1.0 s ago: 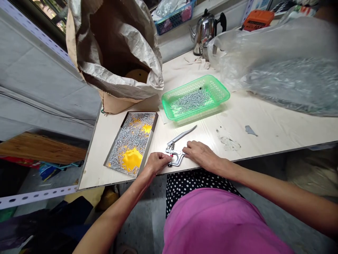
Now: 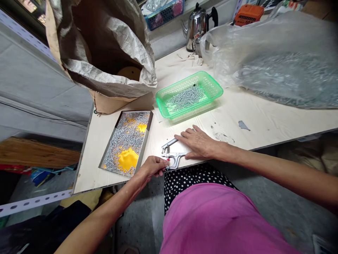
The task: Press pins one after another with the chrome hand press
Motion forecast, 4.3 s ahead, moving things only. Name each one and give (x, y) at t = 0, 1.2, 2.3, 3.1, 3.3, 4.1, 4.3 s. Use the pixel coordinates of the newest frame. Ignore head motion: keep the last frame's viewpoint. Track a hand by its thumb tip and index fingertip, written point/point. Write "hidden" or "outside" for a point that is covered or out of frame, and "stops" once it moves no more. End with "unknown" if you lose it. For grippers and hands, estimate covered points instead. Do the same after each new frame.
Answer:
chrome hand press: (173, 152) (178, 147) (170, 143) (165, 146) (167, 153) (168, 152) (169, 148)
left hand: (174, 162)/(167, 168) (181, 147)/(178, 146) (199, 172)/(190, 153) (198, 174)/(193, 156) (160, 163)/(161, 155) (115, 156)/(117, 158) (127, 152)/(129, 154)
right hand: (186, 157)/(175, 137) (185, 145)/(186, 143) (160, 164)/(164, 163) (140, 166)/(135, 171) (151, 114)/(147, 115) (177, 157)/(176, 156) (180, 152)/(182, 155)

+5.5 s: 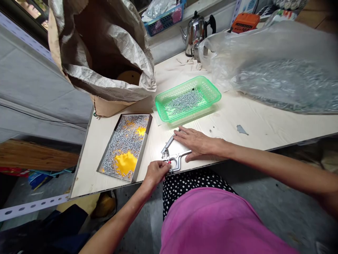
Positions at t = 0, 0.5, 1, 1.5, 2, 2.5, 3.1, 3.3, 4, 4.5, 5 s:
chrome hand press: (174, 152) (174, 153) (174, 154) (182, 148) (183, 151) (170, 152) (170, 152) (167, 152) (162, 159) (166, 158) (167, 161)
small metal pin: hidden hidden hidden hidden hidden hidden hidden hidden hidden (114, 155) (153, 159)
left hand: (172, 164)/(170, 170) (172, 165)/(169, 170) (167, 160)/(166, 164) (184, 156)/(182, 139) (184, 153)/(180, 150) (201, 177)/(194, 156) (183, 201)/(187, 192) (123, 168)/(127, 164) (119, 157)/(122, 160) (114, 153)/(119, 156) (153, 160)/(158, 161)
right hand: (186, 160)/(174, 138) (185, 157)/(175, 137) (185, 155)/(182, 144) (193, 154)/(188, 141) (188, 149)/(189, 148) (183, 134)/(185, 136) (160, 166)/(164, 166) (152, 161)/(155, 163) (174, 154)/(172, 152) (185, 162)/(182, 161) (186, 166)/(182, 163)

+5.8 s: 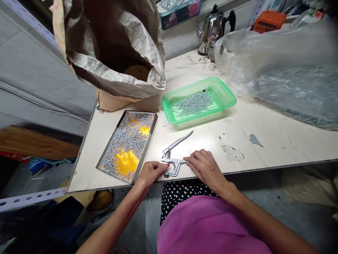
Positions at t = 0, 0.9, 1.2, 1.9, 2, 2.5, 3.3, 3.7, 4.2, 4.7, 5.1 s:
chrome hand press: (175, 155) (174, 157) (174, 157) (174, 157) (174, 156) (173, 157) (177, 151) (182, 141) stops
small metal pin: (167, 167) (168, 171) (168, 171) (167, 170) (166, 170) hidden hidden hidden (174, 154) (176, 155) (177, 155)
left hand: (171, 165)/(166, 172) (172, 170)/(166, 176) (171, 170)/(167, 176) (171, 167)/(165, 171) (169, 165)/(164, 169) (177, 183)/(181, 182) (183, 180)/(187, 178) (175, 160)/(176, 162) (175, 151)/(173, 156) (179, 153)/(174, 158) (182, 154)/(175, 159)
right hand: (188, 162)/(184, 160) (187, 163)/(184, 161) (187, 162)/(184, 161) (189, 161)/(186, 162) (189, 161)/(187, 163) (183, 145)/(176, 142) (182, 136)/(182, 138) (189, 127)/(189, 129) (190, 151)/(186, 146) (193, 148)/(188, 147) (193, 148)/(189, 148)

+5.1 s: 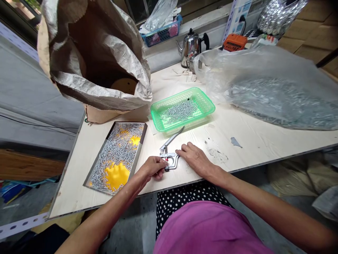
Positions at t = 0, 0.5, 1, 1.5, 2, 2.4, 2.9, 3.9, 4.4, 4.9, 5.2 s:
chrome hand press: (171, 150) (172, 159) (173, 162) (174, 164) (185, 161) (183, 159) (171, 160) (173, 166) (172, 165) (169, 162) (167, 160)
small metal pin: (167, 164) (168, 172) (169, 176) hidden hidden hidden hidden hidden hidden hidden hidden
left hand: (172, 163)/(165, 168) (174, 172)/(166, 176) (175, 175)/(167, 180) (172, 171)/(169, 165) (183, 170)/(183, 151) (184, 161)/(182, 159) (198, 180)/(192, 164) (111, 172)/(115, 170) (97, 184)/(100, 184) (106, 177)/(107, 180) (108, 173)/(109, 175)
right hand: (182, 155)/(179, 156) (184, 166)/(174, 146) (186, 169)/(177, 145) (185, 167)/(184, 156) (194, 173)/(186, 152) (187, 161)/(189, 160) (186, 150)/(186, 147) (195, 181)/(191, 176) (193, 176)/(189, 161) unknown

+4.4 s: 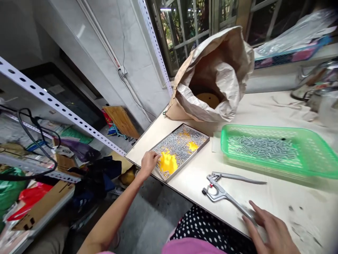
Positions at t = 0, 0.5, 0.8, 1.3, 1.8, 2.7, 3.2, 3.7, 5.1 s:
chrome hand press: (224, 189) (223, 184) (223, 181) (223, 180) (227, 190) (229, 186) (228, 185) (229, 185) (234, 189)
small metal pin: hidden hidden (170, 153) (196, 181) (210, 189) (208, 184) (216, 192) (216, 191) hidden
left hand: (158, 155)/(159, 157) (163, 155)/(161, 157) (169, 154)/(168, 155) (196, 179)/(195, 182) (210, 187)/(208, 190) (211, 186)/(208, 186) (222, 194)/(213, 192) (223, 196)/(212, 194) (233, 200)/(237, 185)

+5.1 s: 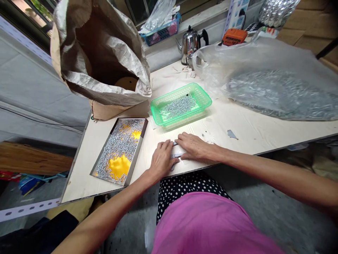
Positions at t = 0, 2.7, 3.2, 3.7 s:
small metal pin: hidden hidden (122, 161) (166, 157)
left hand: (177, 159)/(175, 146) (105, 167)/(107, 167) (123, 162)/(125, 163) (168, 155)/(166, 159)

